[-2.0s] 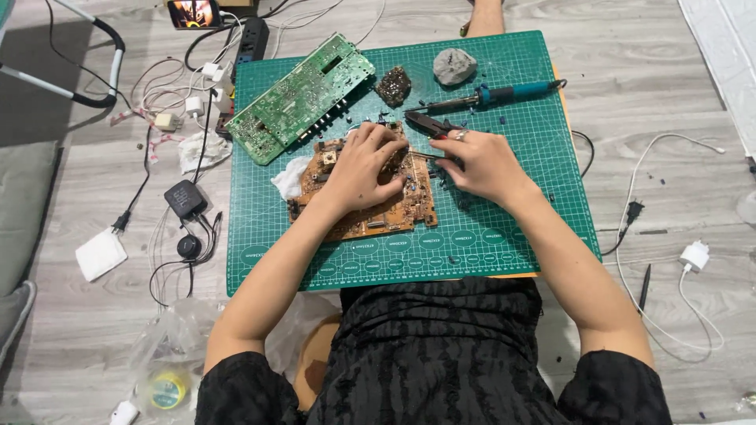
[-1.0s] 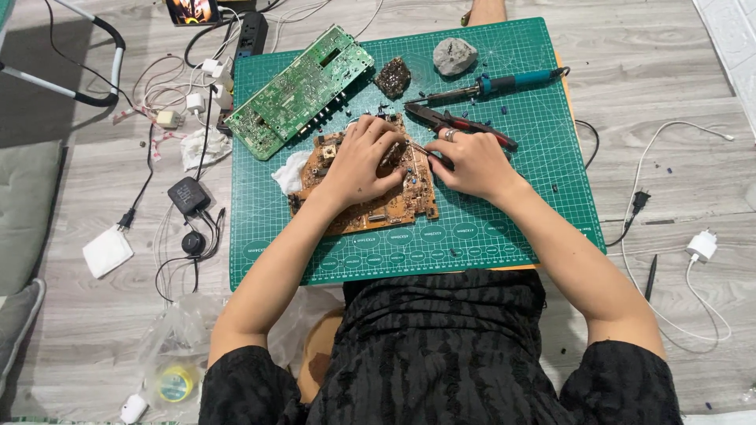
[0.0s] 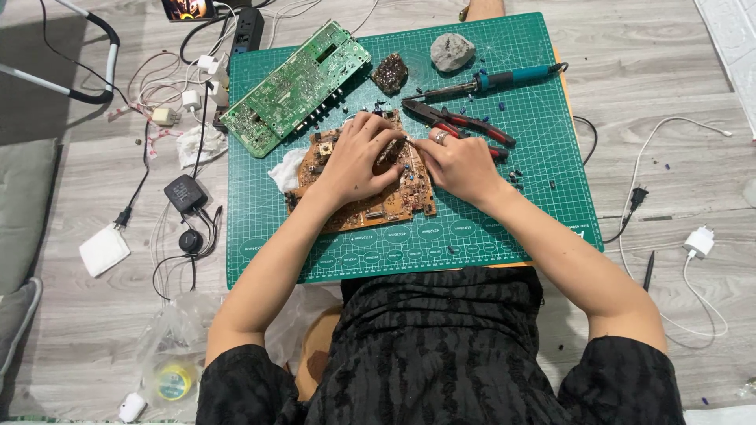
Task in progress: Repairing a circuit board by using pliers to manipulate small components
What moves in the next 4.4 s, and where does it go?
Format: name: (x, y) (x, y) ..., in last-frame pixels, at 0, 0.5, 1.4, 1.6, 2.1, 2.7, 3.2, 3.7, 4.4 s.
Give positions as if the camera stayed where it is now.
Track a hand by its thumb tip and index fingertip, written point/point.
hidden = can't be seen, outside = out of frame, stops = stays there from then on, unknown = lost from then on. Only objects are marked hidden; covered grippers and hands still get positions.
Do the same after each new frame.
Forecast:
metal tweezers: (418, 145) (414, 144) (411, 135) (418, 139) (420, 139) (416, 137) (413, 134) (410, 132) (425, 147)
left hand: (401, 165)/(402, 139) (401, 167)/(401, 137) (400, 164)/(401, 126) (402, 165)/(401, 127) (402, 166)/(401, 125) (398, 162)/(399, 117) (397, 159)/(401, 112) (398, 159)/(403, 112) (394, 147)/(400, 128)
right hand: (423, 147)/(418, 145) (419, 149)/(415, 143) (421, 133)/(422, 137) (419, 140)/(419, 136) (417, 141)/(416, 139) (411, 139)/(410, 136) (410, 136)/(411, 132) (409, 131)/(412, 131) (418, 146)/(421, 146)

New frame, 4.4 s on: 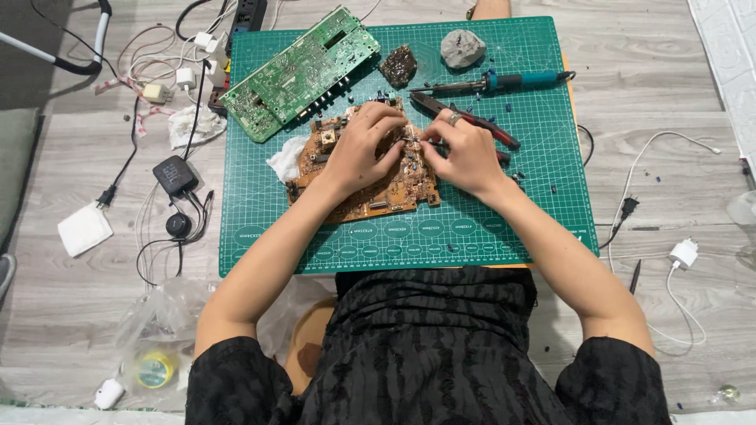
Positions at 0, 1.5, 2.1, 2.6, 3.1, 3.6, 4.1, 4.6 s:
left hand: (400, 141)/(407, 122) (411, 137)/(409, 144) (410, 137)/(404, 139) (411, 142)/(405, 139) (409, 138)/(404, 137) (406, 133)/(404, 136) (404, 143)/(404, 141) (390, 119)/(394, 119)

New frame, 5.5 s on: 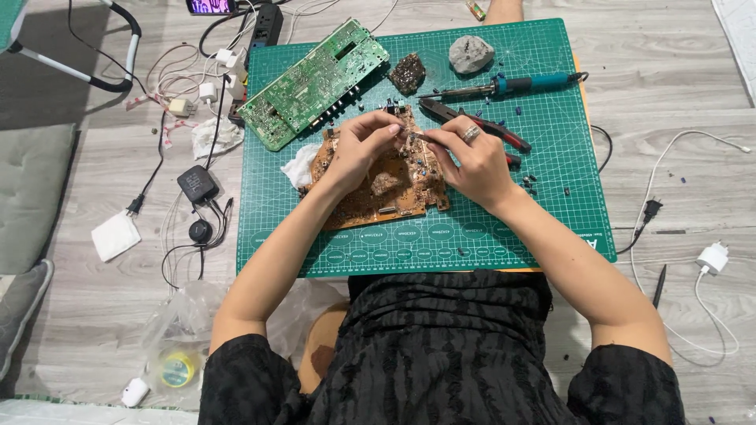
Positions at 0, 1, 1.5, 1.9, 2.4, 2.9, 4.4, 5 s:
metal tweezers: (435, 142) (434, 145) (435, 145) (434, 147) (434, 148) (436, 148) (454, 172) (451, 172)
tiny electronic component: (403, 130) (409, 137) (411, 139) (411, 141) (412, 143) (412, 144) (419, 149) (420, 150)
left hand: (397, 127)/(402, 122) (402, 136)/(409, 128) (405, 137)/(412, 130) (405, 139)/(412, 134) (404, 140)/(412, 134) (408, 143)/(413, 137) (415, 152)/(416, 138) (413, 153)/(414, 140)
right hand: (432, 140)/(427, 133) (429, 143)/(427, 137) (429, 143)/(427, 138) (428, 142)/(427, 139) (428, 144)/(427, 142) (430, 142)/(430, 144) (423, 154)/(422, 135) (422, 153)/(417, 144)

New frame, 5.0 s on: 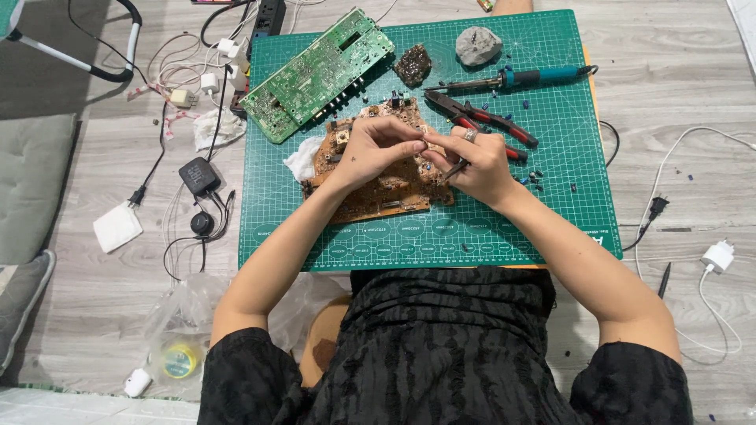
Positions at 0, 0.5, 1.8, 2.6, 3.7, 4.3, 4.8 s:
metal tweezers: (457, 168) (455, 166) (456, 169) (453, 172) (446, 179) (454, 138) (453, 145)
left hand: (419, 147)/(420, 135) (421, 159)/(419, 129) (425, 151)/(425, 141) (423, 147)/(423, 127) (423, 157)/(428, 130) (398, 123)/(410, 103) (397, 129)/(411, 130)
right hand: (428, 148)/(423, 139) (423, 155)/(424, 146) (427, 147)/(425, 145) (432, 143)/(431, 144) (431, 149)/(436, 159) (443, 128)/(445, 119) (460, 136)/(461, 145)

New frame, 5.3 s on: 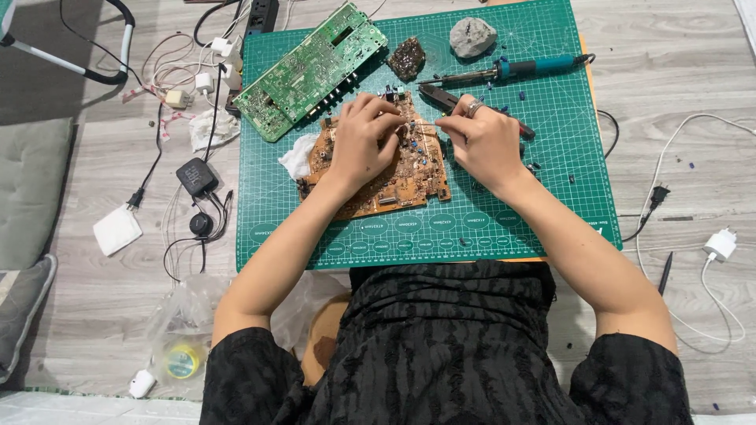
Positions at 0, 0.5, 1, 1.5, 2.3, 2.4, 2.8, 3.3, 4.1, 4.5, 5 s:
metal tweezers: (439, 125) (445, 130) (444, 129) (441, 132) (434, 132) (434, 132) (432, 133) (419, 128) (416, 124) stops
right hand: (450, 119)/(441, 129) (448, 130)/(447, 129) (450, 130)/(447, 128) (447, 129)/(443, 131) (440, 132)/(429, 134) (440, 132)/(428, 133) (439, 136)/(429, 133) (439, 133)/(423, 129) (437, 126)/(420, 131) (433, 124)/(420, 127) (433, 141)/(420, 127)

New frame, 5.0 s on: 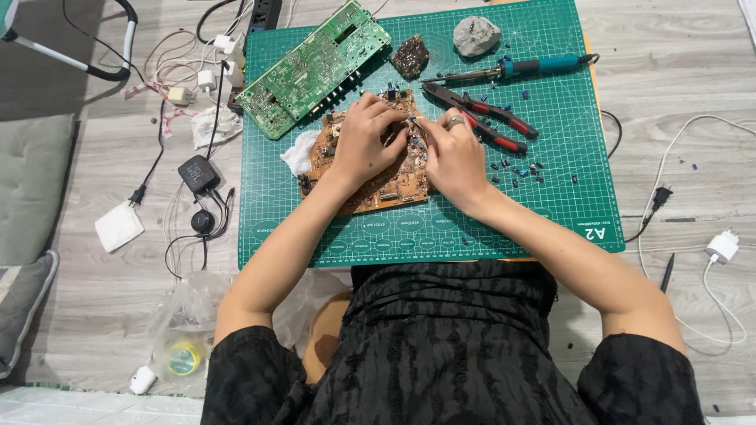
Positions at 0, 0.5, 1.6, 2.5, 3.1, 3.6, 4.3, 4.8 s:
brown circuit board: (374, 155) (373, 153) (374, 151) (373, 152) (373, 153) (372, 161) (365, 169) (364, 170)
metal tweezers: (418, 123) (417, 122) (414, 118) (420, 121) (426, 122) (438, 134) stops
left hand: (408, 128)/(407, 118) (407, 127)/(405, 118) (405, 123)/(404, 116) (404, 127)/(401, 119) (405, 126)/(415, 112) (413, 133)/(408, 129) (413, 132)/(407, 132) (415, 132)/(403, 137)
right hand: (437, 141)/(423, 126) (422, 131)/(417, 124) (430, 120)/(424, 124) (428, 123)/(426, 127) (432, 123)/(430, 123) (439, 136)/(439, 130) stops

